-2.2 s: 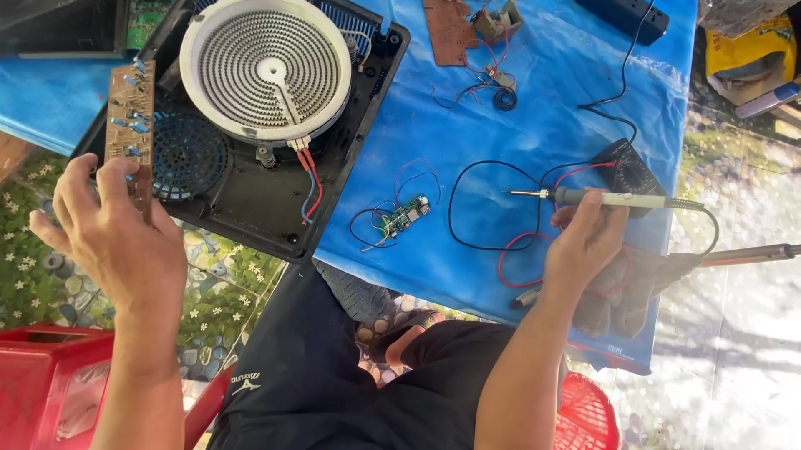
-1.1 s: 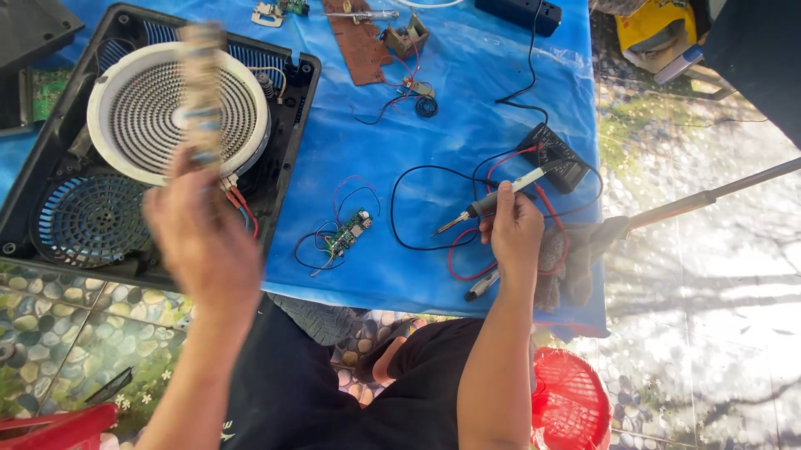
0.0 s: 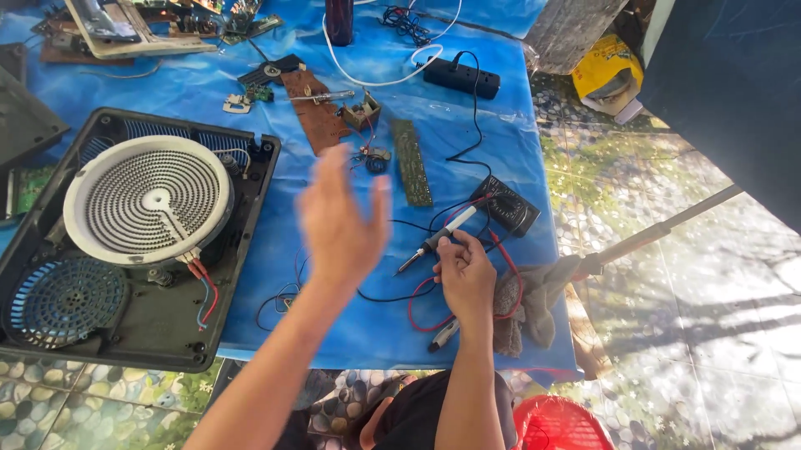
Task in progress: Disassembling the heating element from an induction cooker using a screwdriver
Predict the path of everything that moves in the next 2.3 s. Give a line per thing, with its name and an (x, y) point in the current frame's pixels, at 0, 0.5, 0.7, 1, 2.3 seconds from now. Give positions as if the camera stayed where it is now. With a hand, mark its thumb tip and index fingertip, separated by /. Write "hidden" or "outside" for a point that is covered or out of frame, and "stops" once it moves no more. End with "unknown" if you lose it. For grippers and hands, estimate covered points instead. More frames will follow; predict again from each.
black cooker base with round heating element: (140, 238) (154, 241) (147, 243) (152, 245) (246, 272)
left hand: (384, 180)/(352, 146) outside outside outside (125, 412)/(176, 404)
right hand: (444, 237)/(451, 232) (241, 319)/(256, 289) (185, 313)/(236, 275) (217, 307)/(242, 275) (404, 148)/(426, 120)

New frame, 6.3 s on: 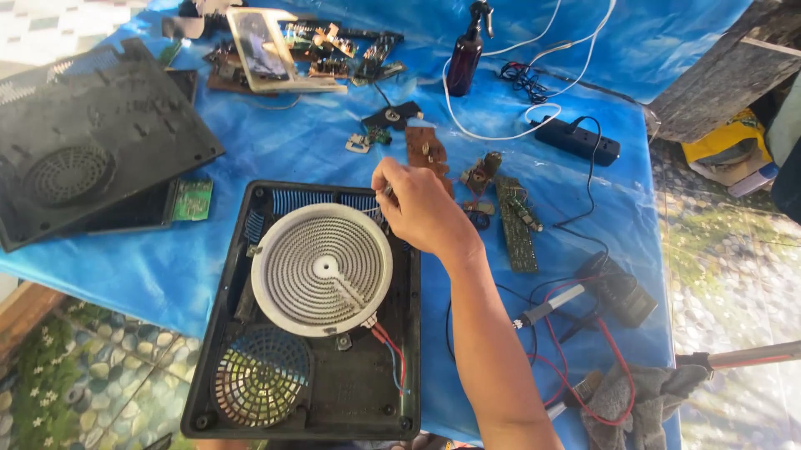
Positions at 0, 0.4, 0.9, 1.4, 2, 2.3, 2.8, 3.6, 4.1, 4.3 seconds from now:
left hand: (164, 431)/(161, 419) (189, 262)/(166, 241) (237, 262)/(227, 256) (240, 261)/(230, 254) stops
right hand: (383, 195)/(381, 193) (382, 190)/(380, 186) (379, 183)/(377, 183) (380, 185)/(379, 183) (377, 185)/(374, 182) (381, 183)/(378, 180) (379, 182)/(376, 181) (379, 144)/(374, 170) (400, 138)/(392, 173) (379, 143)/(370, 170)

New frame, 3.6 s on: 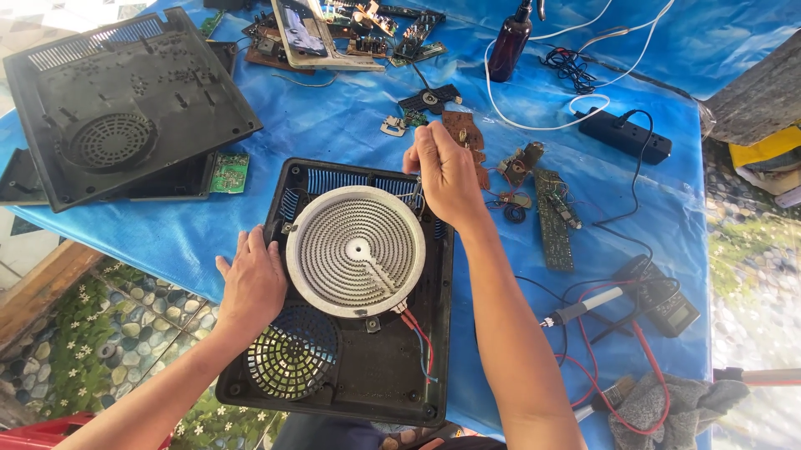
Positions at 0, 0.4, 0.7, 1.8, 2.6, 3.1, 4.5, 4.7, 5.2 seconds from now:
thin clear-handled screwdriver: (418, 179) (425, 185) (423, 186) (418, 190) hidden hidden hidden hidden (413, 197)
right hand: (423, 133)/(415, 159) (444, 127)/(433, 163) (422, 131)/(411, 159) (445, 129)/(433, 161) (411, 140)/(423, 173) (407, 128)/(411, 172) (415, 128)/(420, 170) (428, 121)/(412, 158) (420, 128)/(420, 173)

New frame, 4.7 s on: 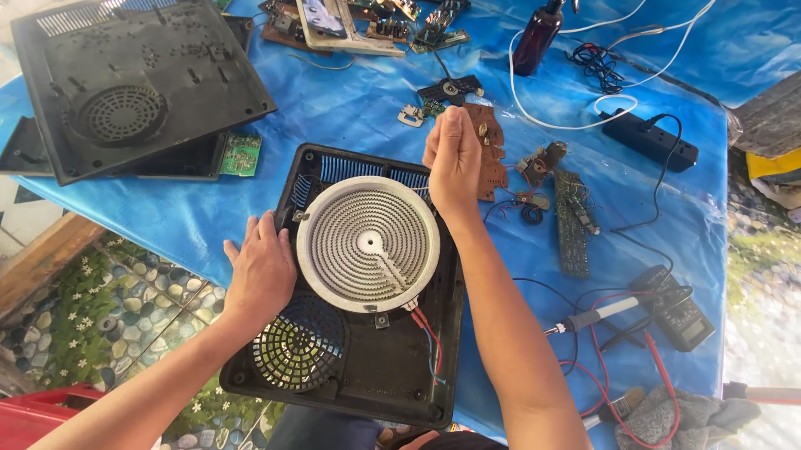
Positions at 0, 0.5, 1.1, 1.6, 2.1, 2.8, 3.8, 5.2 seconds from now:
black cooker base with round heating element: (357, 280) (356, 279) (358, 283) (356, 282) (355, 280) (382, 296) stops
thin clear-handled screwdriver: hidden (434, 191) (435, 188) (437, 193) (440, 197) (457, 201) hidden hidden
left hand: (285, 232)/(275, 220) (284, 232)/(275, 220) (286, 233)/(276, 222) (283, 233)/(273, 221) (282, 230)/(272, 220) (308, 250)/(301, 234) stops
right hand: (457, 113)/(437, 151) (448, 119)/(443, 167) (446, 116)/(438, 161) (454, 111)/(429, 155) (463, 114)/(443, 157) (464, 122)/(463, 169) (485, 129)/(459, 165) (471, 130)/(466, 172)

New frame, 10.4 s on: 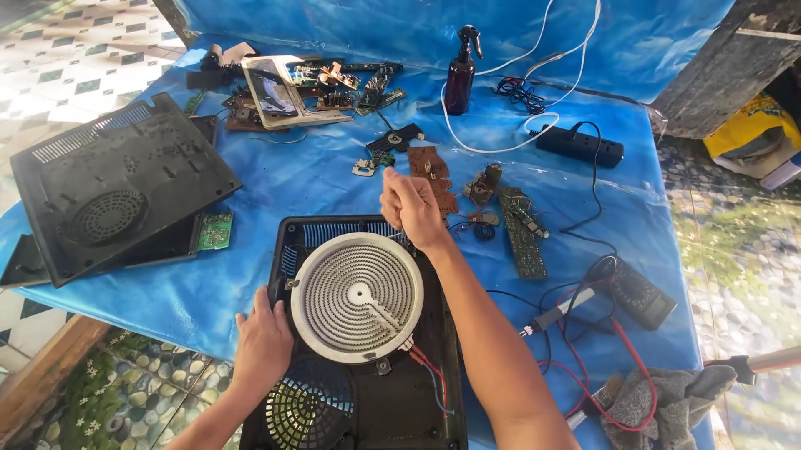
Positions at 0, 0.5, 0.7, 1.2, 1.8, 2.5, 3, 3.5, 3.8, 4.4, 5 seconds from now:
right hand: (390, 174)/(401, 209) (389, 173)/(399, 209) (405, 159)/(397, 195) (391, 169)/(401, 209) (384, 178)/(400, 212) (384, 175)/(396, 214) (384, 178)/(402, 211) (381, 179)/(401, 215) (381, 180)/(403, 214) (390, 171)/(394, 204) (374, 182)/(396, 214)

